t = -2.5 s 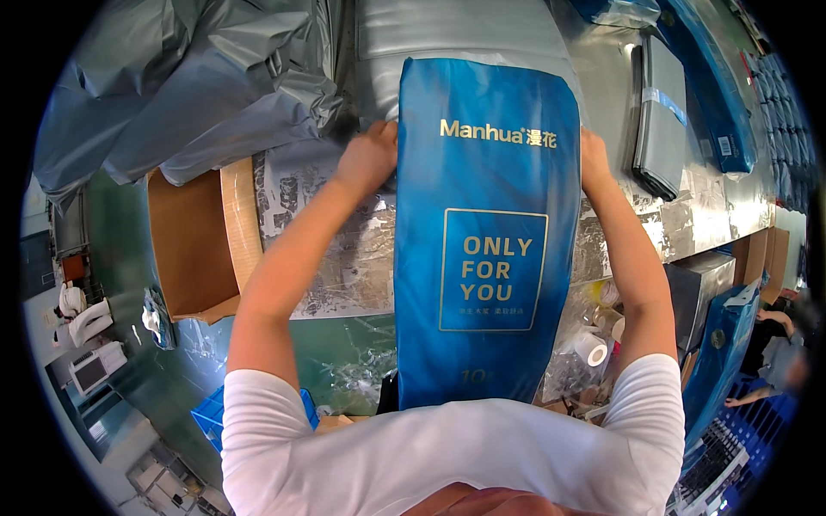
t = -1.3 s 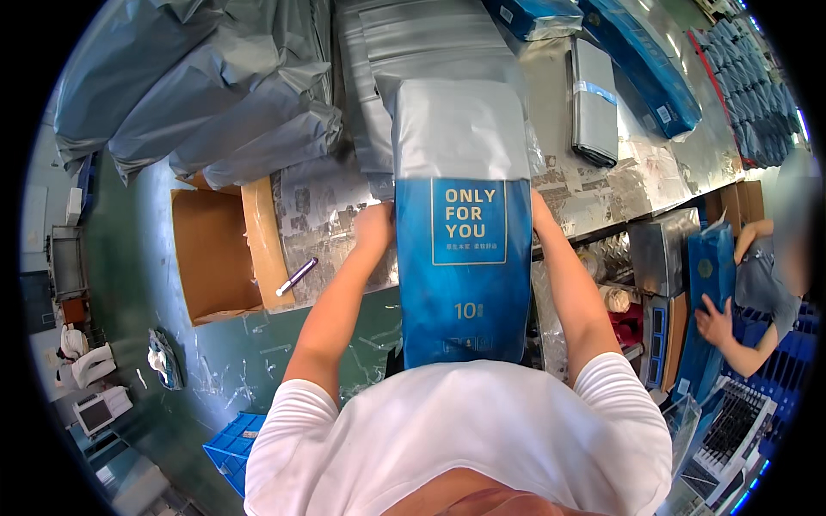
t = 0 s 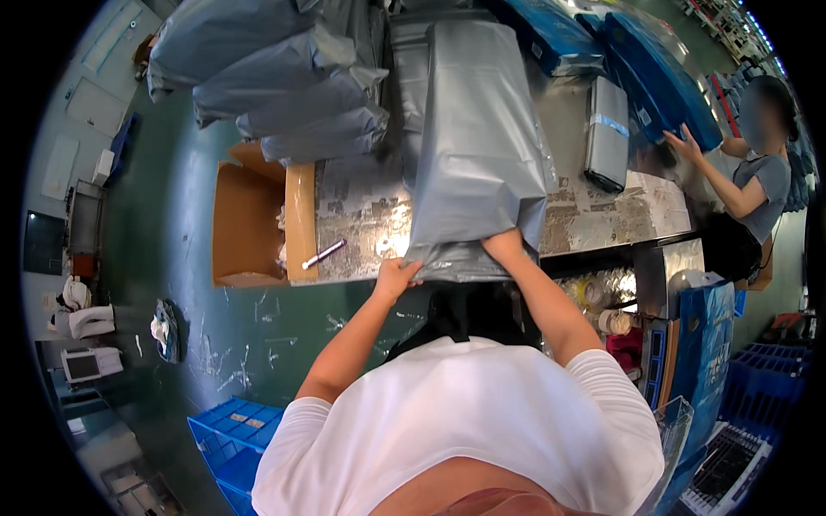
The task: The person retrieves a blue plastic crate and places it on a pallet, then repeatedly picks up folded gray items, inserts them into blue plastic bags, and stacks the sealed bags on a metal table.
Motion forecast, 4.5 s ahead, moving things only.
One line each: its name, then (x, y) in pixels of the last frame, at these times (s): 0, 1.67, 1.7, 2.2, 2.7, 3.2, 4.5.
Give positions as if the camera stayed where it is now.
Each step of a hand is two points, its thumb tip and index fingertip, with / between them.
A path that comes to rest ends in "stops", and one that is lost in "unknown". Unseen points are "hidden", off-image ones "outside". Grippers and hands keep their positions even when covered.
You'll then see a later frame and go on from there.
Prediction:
gray plastic mailer bag: (478, 148) (476, 139) (478, 142) (485, 145) outside (244, 51) hidden
left hand: (419, 263)/(418, 270) (405, 209)/(404, 224) (409, 213)/(407, 227) (436, 172)/(428, 159) (279, 210)/(246, 23) (140, 58)/(151, 55) (465, 150)/(471, 126)
right hand: (484, 231)/(489, 218) (542, 223)/(542, 236) (538, 224)/(539, 234) (545, 190)/(518, 192) (591, 63)/(541, 30) outside (558, 300)/(560, 301)

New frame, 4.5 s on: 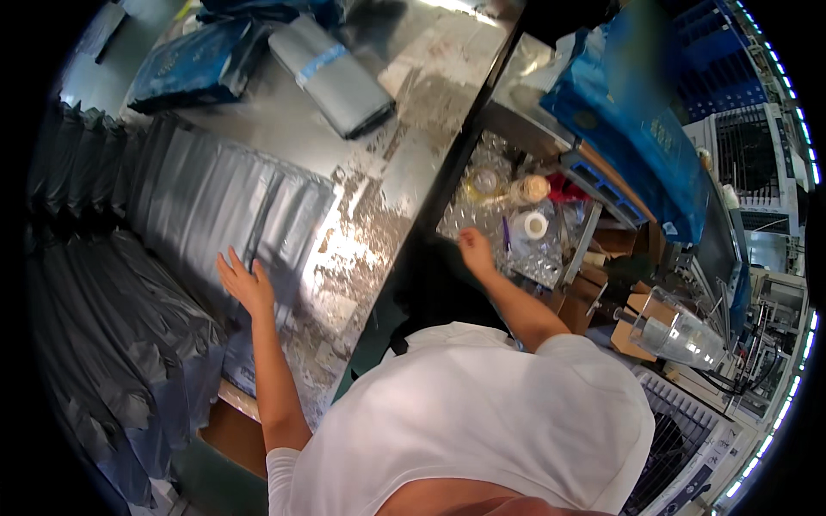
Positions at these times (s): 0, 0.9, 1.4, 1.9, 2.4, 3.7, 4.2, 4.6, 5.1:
blue Manhua tissue pack: (632, 135) (564, 128) (214, 185) (186, 212) (199, 220) (318, 291) (318, 291) (318, 291) hidden
gray plastic mailer bag: (232, 213) (232, 213) (232, 213) (232, 213) (217, 275) (199, 200) (185, 201) (200, 194) (320, 244)
right hand: (462, 233)/(465, 229) (495, 103)/(483, 108) (212, 107)/(216, 87) (275, 157)/(270, 174) (301, 199)/(308, 202) (263, 181)/(263, 171) (245, 165)/(240, 163) (289, 181)/(291, 178) (458, 273)/(446, 270)

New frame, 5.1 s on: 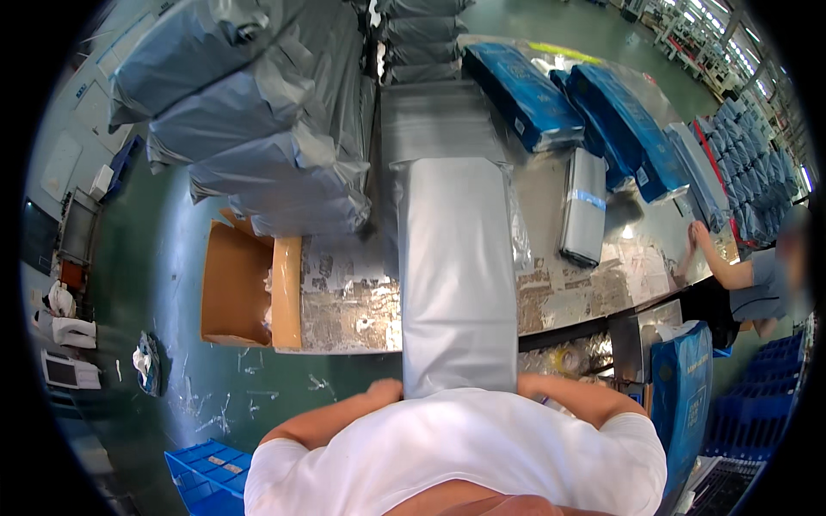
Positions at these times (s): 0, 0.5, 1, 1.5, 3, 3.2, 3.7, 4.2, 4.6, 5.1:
gray plastic mailer bag: (458, 277) (458, 253) (452, 236) (450, 270) (461, 263) (450, 274) (449, 250) (468, 258) (395, 64) outside
left hand: (398, 390)/(398, 385) (410, 384)/(401, 384) (408, 346)/(397, 351) (404, 360)/(408, 360) (366, 312)/(367, 325) (375, 306)/(375, 324) (389, 285)/(390, 275) (393, 295)/(385, 261) (253, 348)/(187, 154) unknown
right hand: (508, 387)/(503, 378) (504, 395)/(514, 395) (454, 305)/(459, 294) (425, 346)/(424, 345) (538, 311)/(535, 319) (524, 308)/(521, 326) (507, 281)/(511, 269) (533, 293)/(509, 280) (617, 184)/(590, 139) unknown

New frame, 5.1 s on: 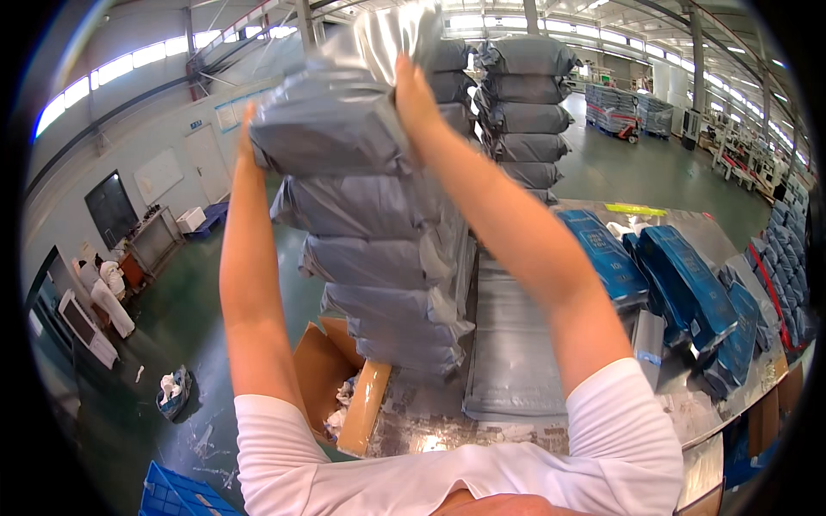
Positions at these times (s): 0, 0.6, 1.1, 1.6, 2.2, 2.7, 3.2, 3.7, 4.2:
gray plastic mailer bag: (348, 110) hidden hidden hidden hidden hidden (294, 134) stops
blue Manhua tissue pack: (687, 281) (687, 281) (687, 281) (693, 271) (678, 290) (658, 289) (582, 314) (565, 336) (546, 339)
left hand: (253, 105)/(285, 102) (333, 369)/(331, 371) (526, 410)/(523, 411) (581, 358)/(581, 361) (635, 310)/(630, 313) (611, 324)/(602, 304) (528, 281)/(541, 299) (507, 310)/(527, 326) (493, 343)/(496, 346)
right hand: (398, 61)/(398, 74) (599, 415)/(600, 413) (710, 348)/(700, 362) (657, 352)/(654, 352) (689, 336)/(681, 336) (669, 327)/(664, 317) (618, 277)/(599, 284) (619, 315)/(596, 324) (600, 331)/(583, 350)

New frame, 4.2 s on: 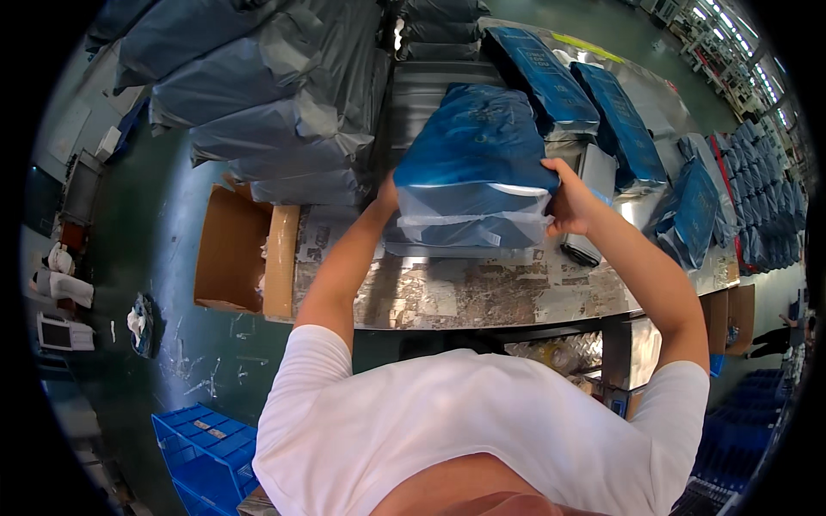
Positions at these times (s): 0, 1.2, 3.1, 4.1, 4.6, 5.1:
blue Manhua tissue pack: (475, 161) (471, 280) (471, 280) hidden hidden hidden
gray plastic mailer bag: (419, 110) (419, 110) (464, 262) (476, 194) (474, 188) (474, 197)
left hand: (413, 166)/(419, 169) (397, 275)/(397, 277) (403, 372)/(399, 379) (406, 305)/(395, 307) (399, 306)/(393, 316) (398, 306)/(397, 311)
right hand: (546, 158)/(524, 180) (545, 268)/(537, 282) (491, 371)/(489, 362) (516, 307)/(520, 308) (449, 262)/(457, 252) (471, 318)/(478, 314)

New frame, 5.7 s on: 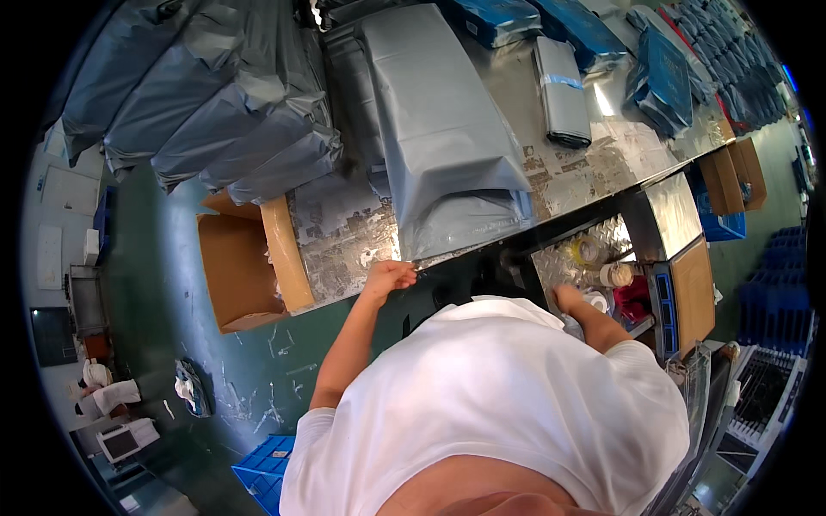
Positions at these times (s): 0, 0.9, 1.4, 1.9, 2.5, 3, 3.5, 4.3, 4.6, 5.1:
gray plastic mailer bag: (439, 129) (440, 126) (443, 135) (439, 139) (437, 132) (424, 93) (424, 97) (435, 69) outside hidden
left hand: (406, 267)/(412, 269) (427, 252)/(437, 246) (403, 263)/(414, 255) (421, 266)/(426, 259) (395, 236)/(418, 229) (368, 171)/(372, 180) (393, 175)/(393, 185) (427, 94)/(395, 70) (476, 92)/outside unknown
right hand: (552, 295)/(554, 293) (476, 254)/(483, 240) (482, 265)/(489, 258) (551, 329)/(555, 324) (535, 195)/(519, 189) (519, 130)/(522, 140) (501, 153)/(501, 159) (507, 114)/(479, 117) (527, 53)/(482, 43) unknown

